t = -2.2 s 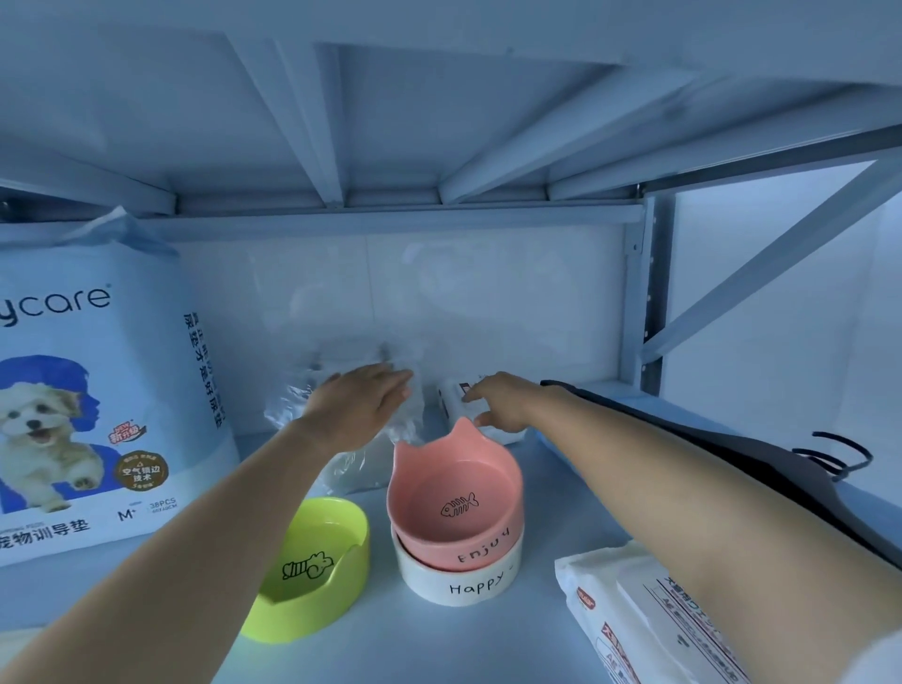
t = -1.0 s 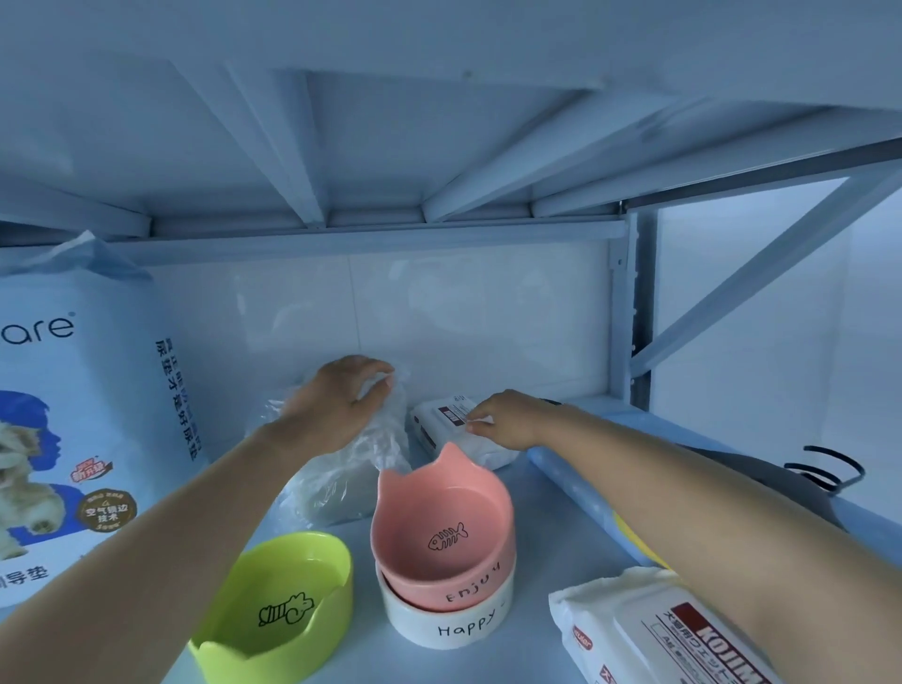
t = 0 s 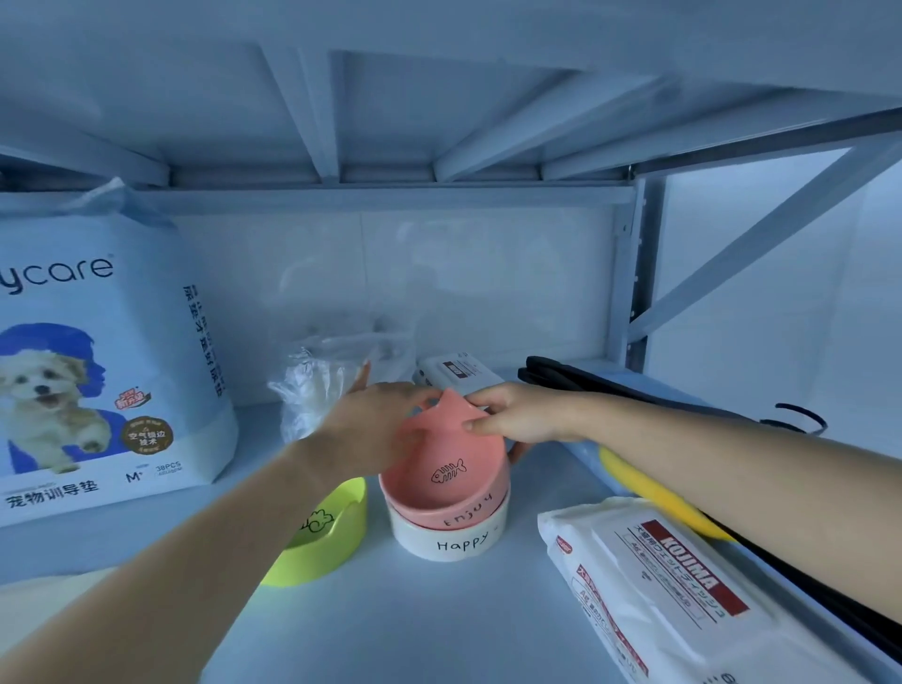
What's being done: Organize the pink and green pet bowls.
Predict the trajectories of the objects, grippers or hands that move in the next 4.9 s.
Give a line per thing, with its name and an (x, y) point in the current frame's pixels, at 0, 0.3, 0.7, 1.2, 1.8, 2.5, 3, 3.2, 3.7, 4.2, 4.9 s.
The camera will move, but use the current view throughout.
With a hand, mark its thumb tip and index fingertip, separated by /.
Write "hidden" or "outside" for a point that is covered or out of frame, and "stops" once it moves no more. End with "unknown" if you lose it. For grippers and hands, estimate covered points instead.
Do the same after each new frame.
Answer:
stacked pink and white pet bowls: (445, 481) (422, 512) (411, 532) (415, 524) stops
white wet wipes pack: (461, 375) (461, 375) (461, 375) (474, 396) (459, 387) (459, 388) (452, 384) (461, 392) stops
clear plastic bag of white items: (341, 384) (341, 384) (341, 384) (341, 384) (341, 384) (356, 391) (355, 390) (358, 393) (355, 390) (370, 387) (373, 384)
left hand: (421, 418)/(444, 393) (407, 432)/(426, 413) (394, 423)/(412, 402) (456, 380)/(473, 371) (417, 350)/(413, 335) (382, 390)/(385, 345) (375, 381)/(383, 349) (348, 383)/(349, 357) (336, 388)/(341, 356) (358, 387)/(362, 358) (420, 370)/(431, 315)
right hand: (461, 425)/(444, 422) (445, 452)/(428, 453) (443, 403)/(435, 410) (499, 420)/(495, 403) (471, 404)/(455, 377) (488, 389)/(461, 379) (448, 385)/(441, 355) (411, 374)/(399, 342) (395, 392)/(379, 355) (414, 389)/(399, 350) (524, 372)/(507, 332)

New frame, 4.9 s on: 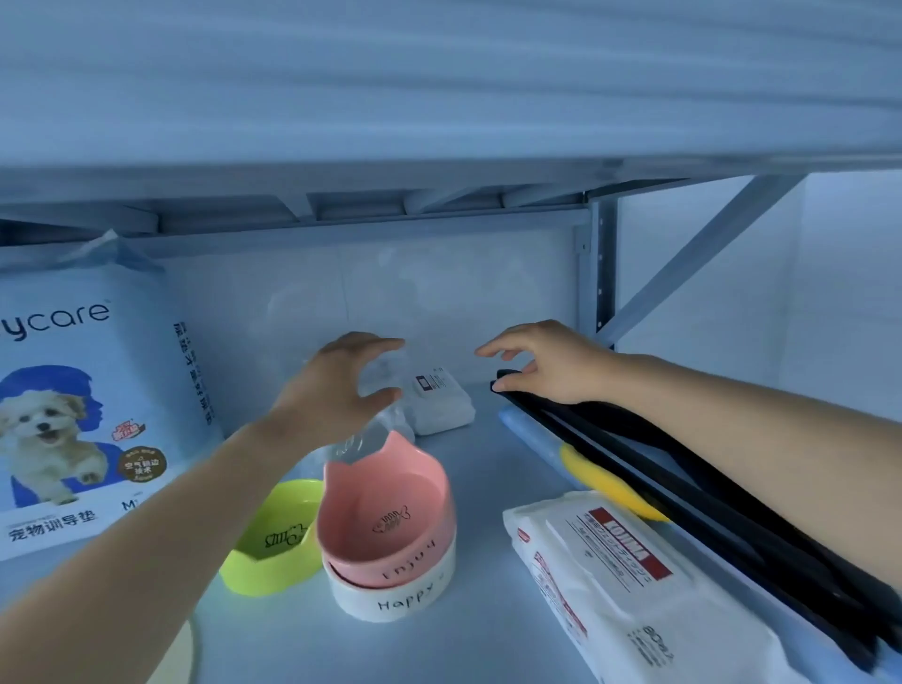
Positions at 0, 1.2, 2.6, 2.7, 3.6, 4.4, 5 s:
white wet wipes pack: (634, 592) (630, 607) outside outside (558, 495) (456, 353) (438, 376)
left hand: (396, 388)/(404, 339) outside/(689, 616) outside outside (512, 599)/(512, 473) (394, 391)/(397, 359) (395, 397)/(398, 365)
right hand: (489, 385)/(473, 350) (715, 588)/(664, 560) outside outside (640, 534)/(597, 488) (481, 357)/(480, 352) (464, 374)/(454, 367)

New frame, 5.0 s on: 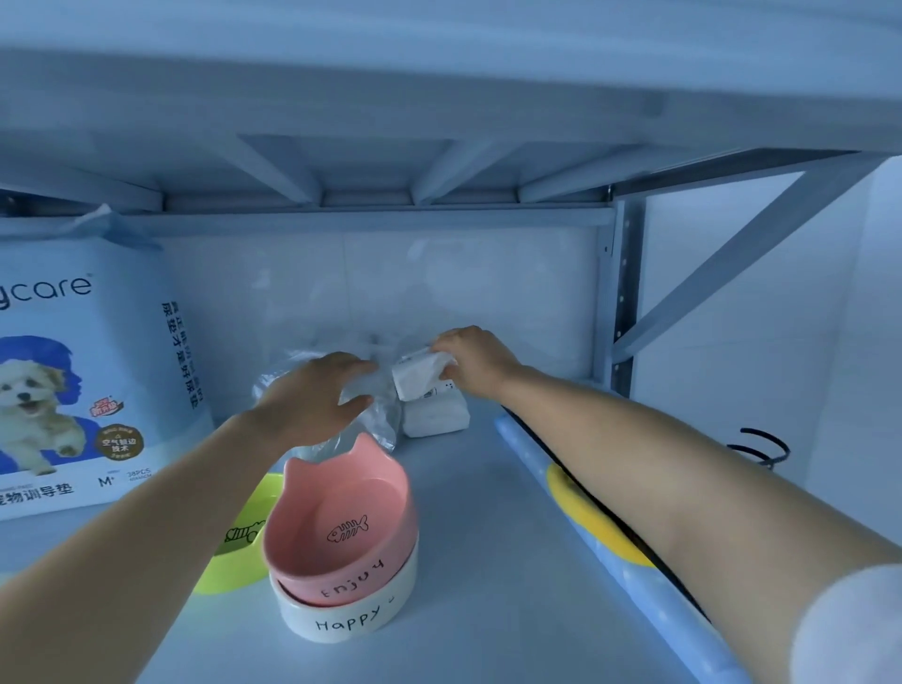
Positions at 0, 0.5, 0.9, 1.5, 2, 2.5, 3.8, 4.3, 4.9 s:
stacked pink and white pet bowls: (342, 540) (342, 540) (342, 540) (342, 540) (342, 540) (326, 539) (341, 534) (429, 476) (432, 472)
left hand: (370, 391)/(378, 358) (350, 394)/(364, 366) (329, 388)/(360, 369) (329, 431)/(356, 399) (292, 528)/(304, 535) (296, 600)/(307, 558) (313, 596)/(318, 538) (399, 512)/(404, 455) (405, 521)/(389, 448)
right hand: (449, 373)/(440, 364) (434, 402)/(429, 366) (453, 423)/(430, 391) (397, 403)/(378, 385) (294, 539)/(301, 534) (325, 533)/(336, 540) (335, 607)/(351, 560) (424, 524)/(425, 499) (434, 524)/(438, 481)

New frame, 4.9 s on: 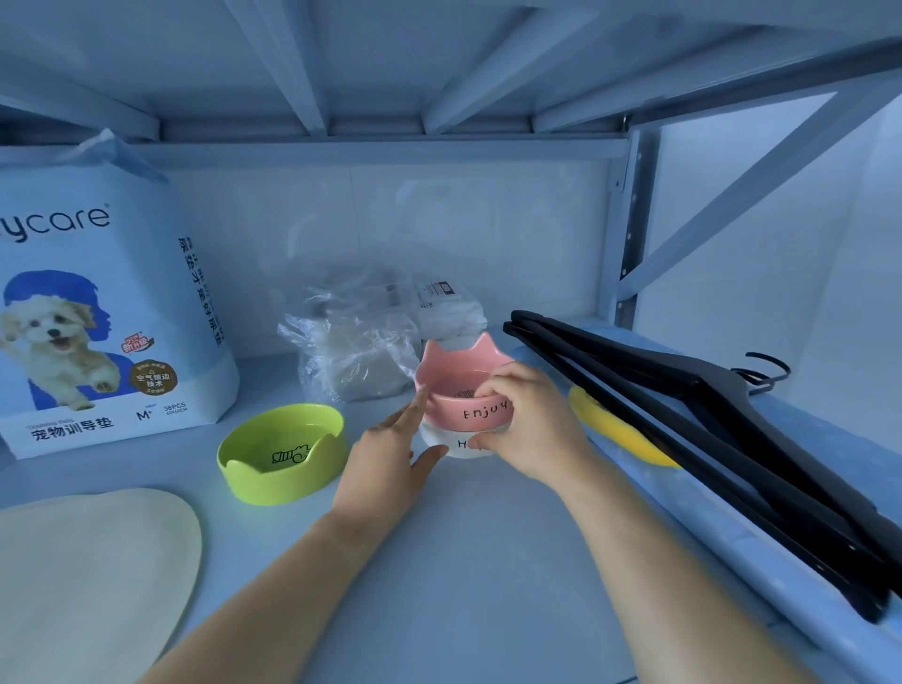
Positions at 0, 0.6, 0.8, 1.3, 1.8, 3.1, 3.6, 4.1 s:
stacked pink and white pet bowls: (468, 398) (472, 389) (473, 384) stops
green pet bowl: (283, 453) (283, 453) (283, 453) (283, 453) (283, 453) (356, 440) (374, 428) (375, 428)
left hand: (444, 442)/(426, 376) (445, 447)/(444, 407) (454, 455)/(448, 410) (459, 462)/(452, 405) (440, 443)/(441, 379) (331, 470)/(332, 425) (352, 478)/(340, 398) (362, 476)/(349, 404)
right hand: (472, 443)/(474, 405) (484, 424)/(490, 377) (485, 419)/(492, 369) (489, 418)/(494, 372) (484, 414)/(484, 364) (401, 453)/(389, 419) (416, 444)/(400, 408) (417, 443)/(405, 429)

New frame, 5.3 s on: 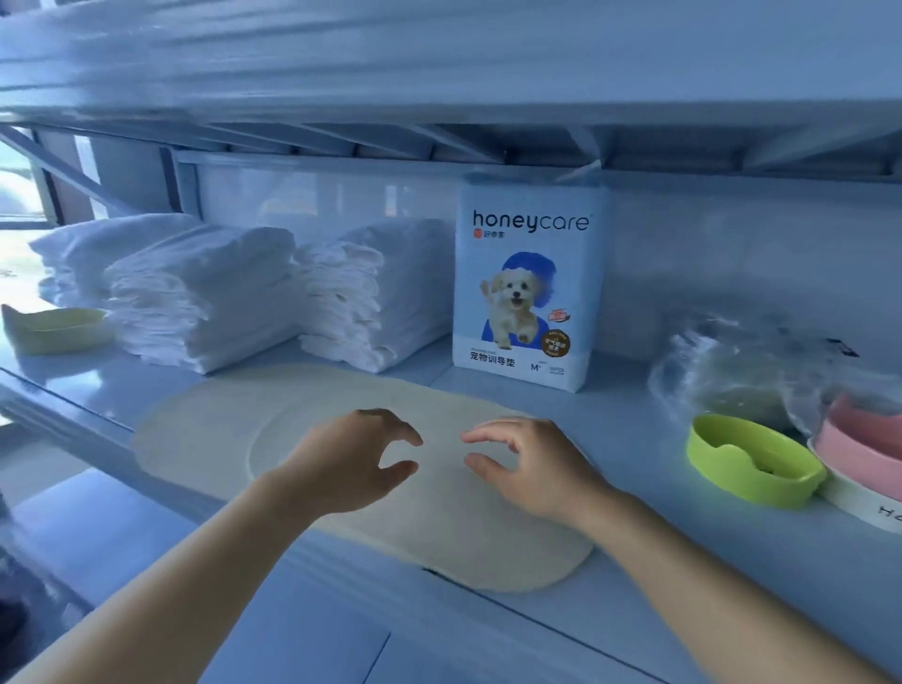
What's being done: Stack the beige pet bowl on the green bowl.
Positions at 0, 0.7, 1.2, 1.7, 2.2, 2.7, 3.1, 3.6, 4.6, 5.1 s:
beige pet bowl: (59, 329) (59, 329) (59, 329) (59, 329) (38, 345) (38, 364) (89, 377) (330, 402) (714, 460) (760, 418)
left hand: (418, 460)/(428, 438) (82, 438)/(106, 428) outside/(12, 376) outside outside outside (11, 398)/(8, 377) (269, 433)/(275, 408) (690, 485)/(729, 447) (717, 420)/(745, 404)
right hand: (462, 458)/(457, 438) (126, 424)/(139, 411) (28, 362)/(38, 351) outside/(12, 313) outside/(7, 339) outside (45, 385)/(47, 368) (302, 445)/(313, 416) (757, 513)/(761, 492) (789, 449)/(795, 434)

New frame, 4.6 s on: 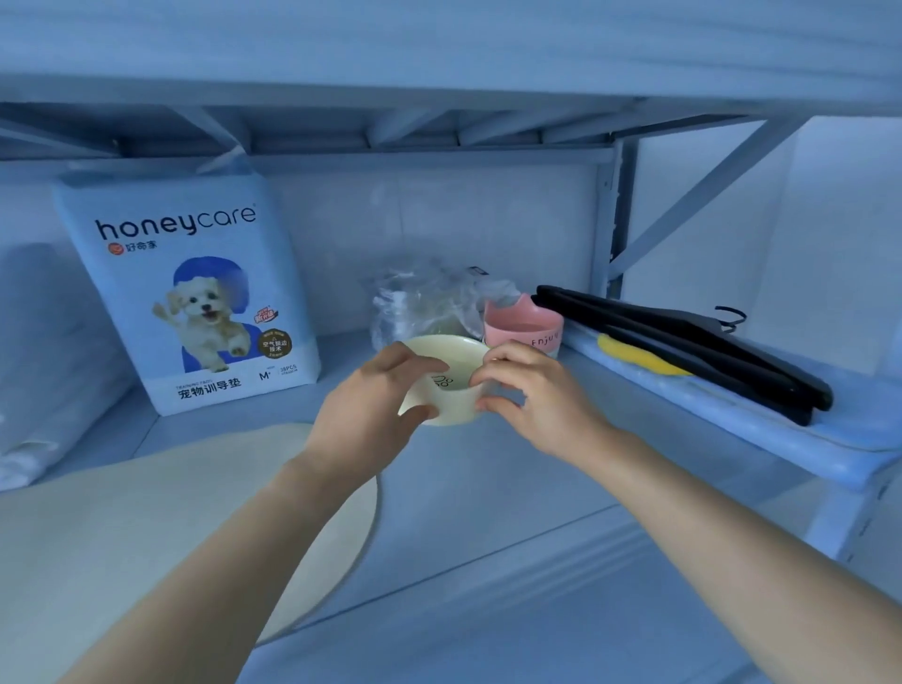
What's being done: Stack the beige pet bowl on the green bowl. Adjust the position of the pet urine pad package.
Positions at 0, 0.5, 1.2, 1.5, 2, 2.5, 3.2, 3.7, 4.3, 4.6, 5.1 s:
beige pet bowl: (441, 378) (459, 337) (453, 347) (449, 348) (449, 347) (446, 348) (446, 349) (450, 344) (462, 345) stops
left hand: (432, 405)/(444, 364) (433, 348)/(445, 328) (441, 359)/(450, 338) (458, 379)/(446, 331) (461, 382)/(428, 334) (455, 385)/(410, 344) (452, 381)/(430, 362) (410, 368)/(378, 338) (227, 391)/(211, 357) (179, 405)/(158, 364) (186, 397)/(148, 342)
right hand: (475, 400)/(472, 384) (479, 348)/(478, 336) (485, 361)/(478, 349) (475, 371)/(472, 350) (478, 365)/(476, 357) (476, 361)/(473, 353) (471, 361)/(467, 350) (463, 357)/(460, 339) (299, 384)/(288, 360) (270, 386)/(259, 356) (283, 380)/(273, 344)

